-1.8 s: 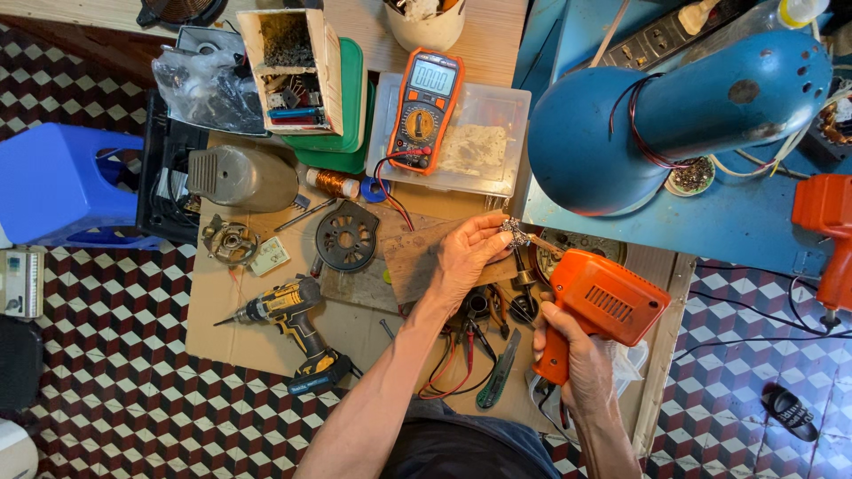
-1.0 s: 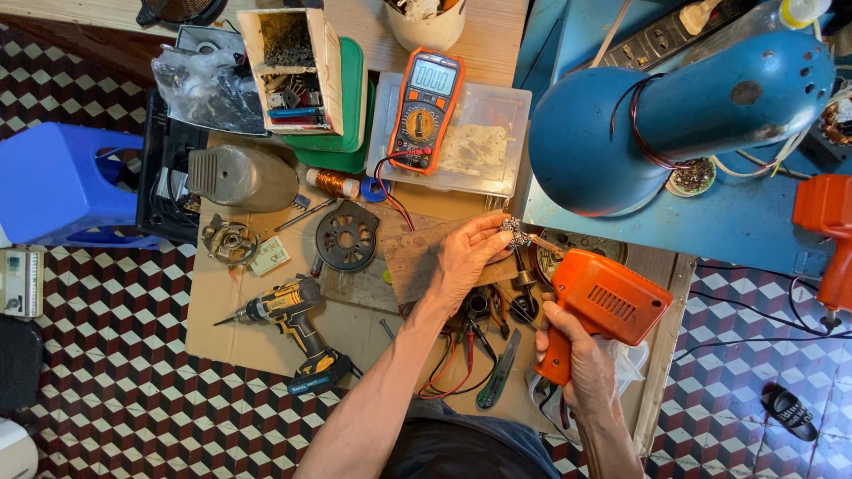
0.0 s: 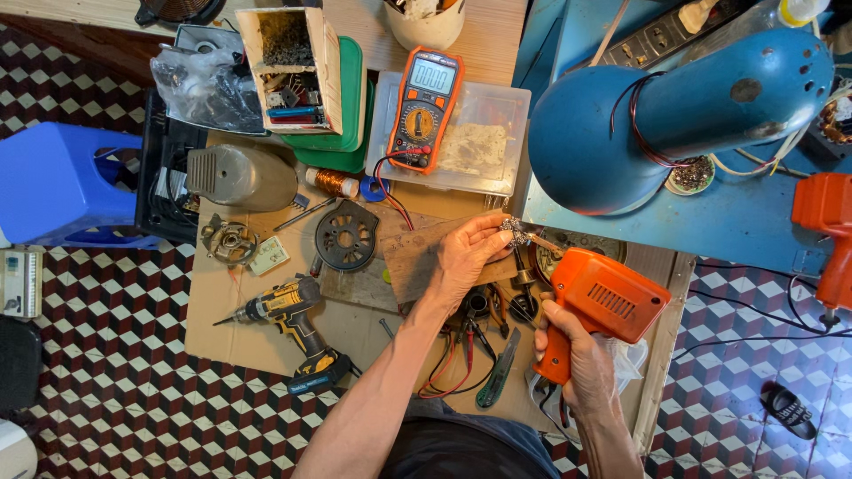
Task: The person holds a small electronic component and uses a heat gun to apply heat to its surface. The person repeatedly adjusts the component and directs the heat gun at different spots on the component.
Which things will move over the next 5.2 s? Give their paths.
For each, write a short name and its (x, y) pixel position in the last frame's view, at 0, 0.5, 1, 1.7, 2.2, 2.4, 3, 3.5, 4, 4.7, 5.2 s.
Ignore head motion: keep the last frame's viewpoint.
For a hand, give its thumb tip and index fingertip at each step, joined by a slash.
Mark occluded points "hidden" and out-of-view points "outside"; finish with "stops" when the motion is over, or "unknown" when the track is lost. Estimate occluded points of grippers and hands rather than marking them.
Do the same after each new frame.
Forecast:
orange soldering gun: (602, 297) (602, 296) (606, 300) (613, 304) (627, 318) (632, 318) (638, 311) (635, 312) (641, 313) (643, 313) (637, 305)
small circuit board: (516, 233) (517, 233) (516, 236) (518, 239) (506, 229) (505, 214) (507, 209) (508, 205) (508, 207) (510, 205) (515, 207)
right hand: (552, 309)/(547, 299) (553, 307)/(546, 300) (558, 313)/(552, 302) (560, 314)/(557, 301) (569, 321)/(573, 305) (570, 320)/(576, 305) (571, 312)/(579, 302) (569, 313)/(576, 306) (574, 313)/(582, 304) stops

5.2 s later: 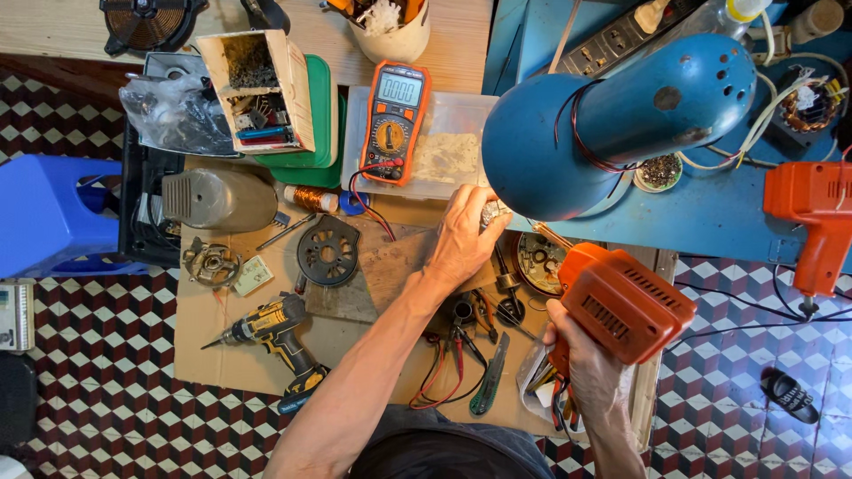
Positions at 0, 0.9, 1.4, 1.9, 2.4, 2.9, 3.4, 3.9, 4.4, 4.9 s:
orange soldering gun: (618, 305) (608, 303) (604, 301) (604, 301) (602, 296) (602, 295) (602, 295) (599, 293) (597, 291) (610, 307)

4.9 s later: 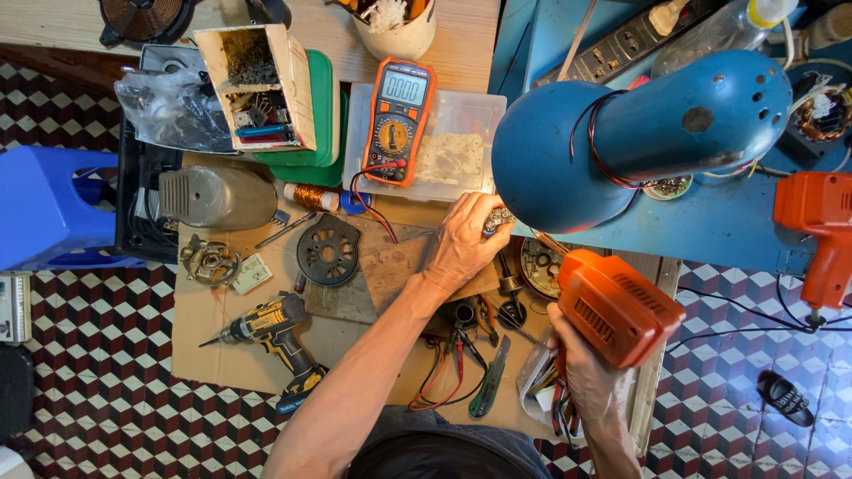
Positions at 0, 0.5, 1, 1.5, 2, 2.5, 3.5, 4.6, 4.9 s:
orange soldering gun: (612, 307) (636, 353) (621, 363) (604, 375) (638, 434) (622, 330) (656, 307) (638, 305) (636, 306)
small circuit board: (495, 220) (489, 225) (486, 234) (459, 243) (507, 266) (528, 273) (562, 280) (553, 280) (551, 280)
left hand: (508, 222)/(503, 201) (497, 243)/(489, 213) (496, 252)/(490, 216) (459, 243)/(453, 224) (523, 291)/(513, 251) (548, 294)/(526, 263) (543, 282)/(555, 266) (544, 287)/(547, 273) (545, 292)/(545, 276)
right hand: (558, 316)/(571, 305) (572, 342)/(573, 335) (559, 353)/(559, 356) (535, 364)/(537, 365) (560, 405)/(572, 385) (557, 313)/(569, 290) (579, 288)/(604, 272) (569, 286)/(589, 274) (567, 287)/(582, 277)

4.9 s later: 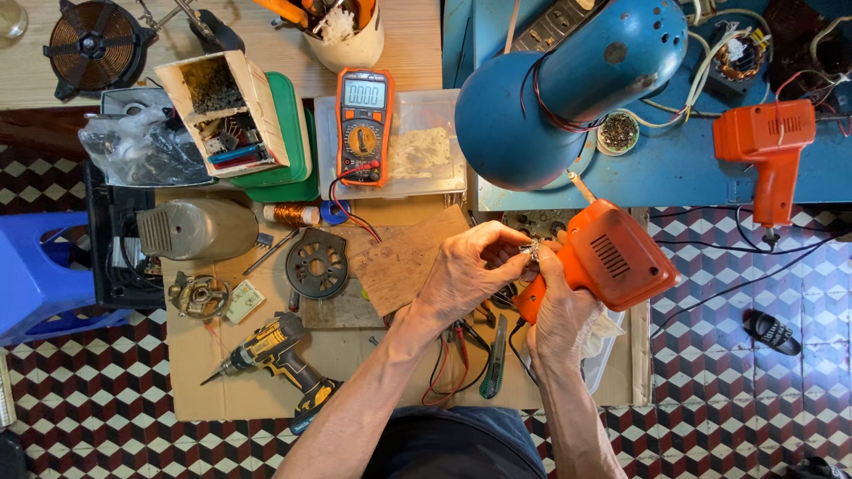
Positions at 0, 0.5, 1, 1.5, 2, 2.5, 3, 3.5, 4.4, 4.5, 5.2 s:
orange soldering gun: (607, 258) (579, 254) (523, 251) (543, 320) (536, 321) stops
small circuit board: (530, 249) (499, 254) (455, 256) (454, 245) (456, 245) (454, 248) stops
left hand: (526, 258)/(524, 244) (484, 259)/(488, 247) (445, 264)/(452, 246) stops
right hand: (545, 253)/(557, 242) (514, 251)/(523, 244) (478, 263)/(534, 242) (501, 330)/(501, 325) (495, 334)/(498, 328) (492, 333)/(497, 322) (491, 332)/(488, 330) stops

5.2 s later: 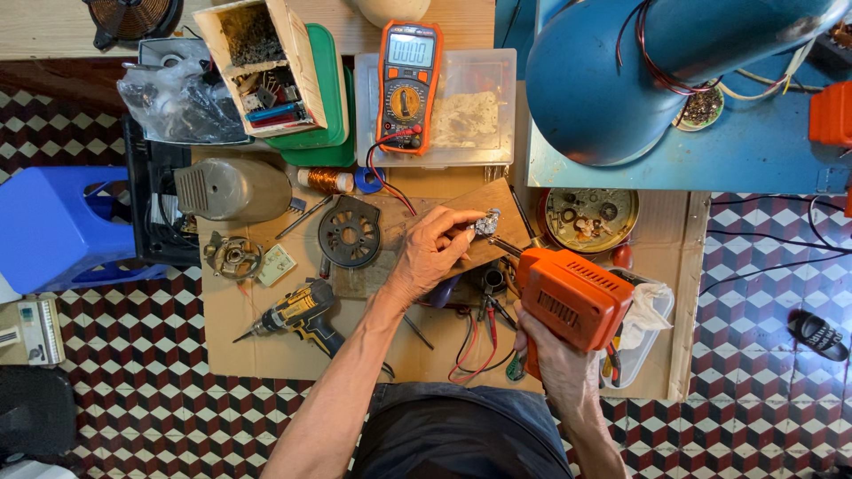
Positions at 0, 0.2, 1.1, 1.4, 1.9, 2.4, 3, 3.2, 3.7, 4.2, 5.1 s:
orange soldering gun: (570, 299) (569, 299) (572, 299) (572, 298) (572, 298) (571, 295) (570, 301) (609, 328) (639, 338) (632, 342) (665, 333)
tiny electronic component: hidden hidden hidden hidden hidden hidden hidden hidden hidden (533, 223) (536, 168)
left hand: (470, 236)/(481, 216) (470, 236)/(481, 217) (471, 237)/(481, 216) (473, 238)/(481, 217) (473, 237)/(481, 216) (471, 233)/(481, 214) (467, 230)/(478, 212) (450, 232)/(450, 201) (458, 258)/(460, 239) (529, 233)/(524, 191) (537, 181)/(534, 138)
right hand: (523, 310)/(519, 309) (523, 310)/(520, 308) (523, 310)/(521, 307) (523, 310)/(518, 311) (524, 309)/(520, 311) (525, 308)/(522, 305) (525, 310)/(521, 311) (554, 330)/(551, 326) (624, 362)/(673, 356) (642, 328)/(655, 310) (549, 179)/(550, 159)

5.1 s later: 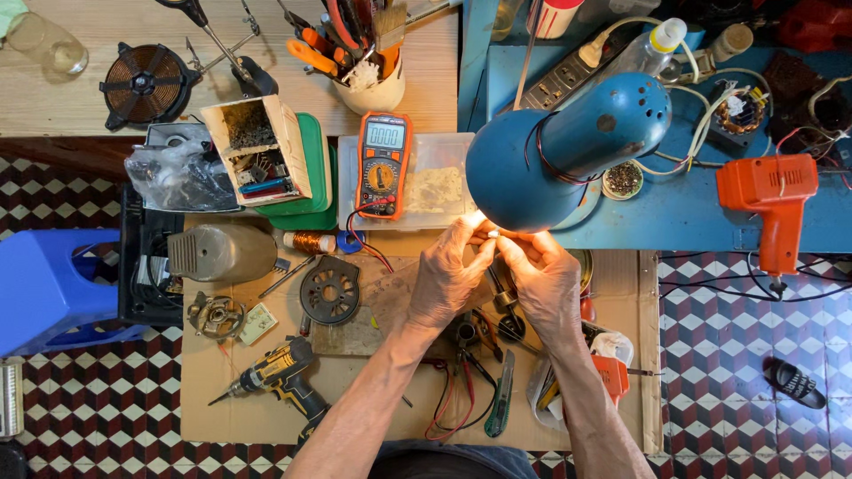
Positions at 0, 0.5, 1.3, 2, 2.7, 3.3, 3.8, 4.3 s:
left hand: (494, 244)/(488, 211) (500, 247)/(495, 220) (487, 231)/(495, 218) (489, 228)/(496, 224) (495, 230)/(498, 226) (494, 228)/(498, 228) (496, 232)/(498, 229) (488, 227)/(497, 225)

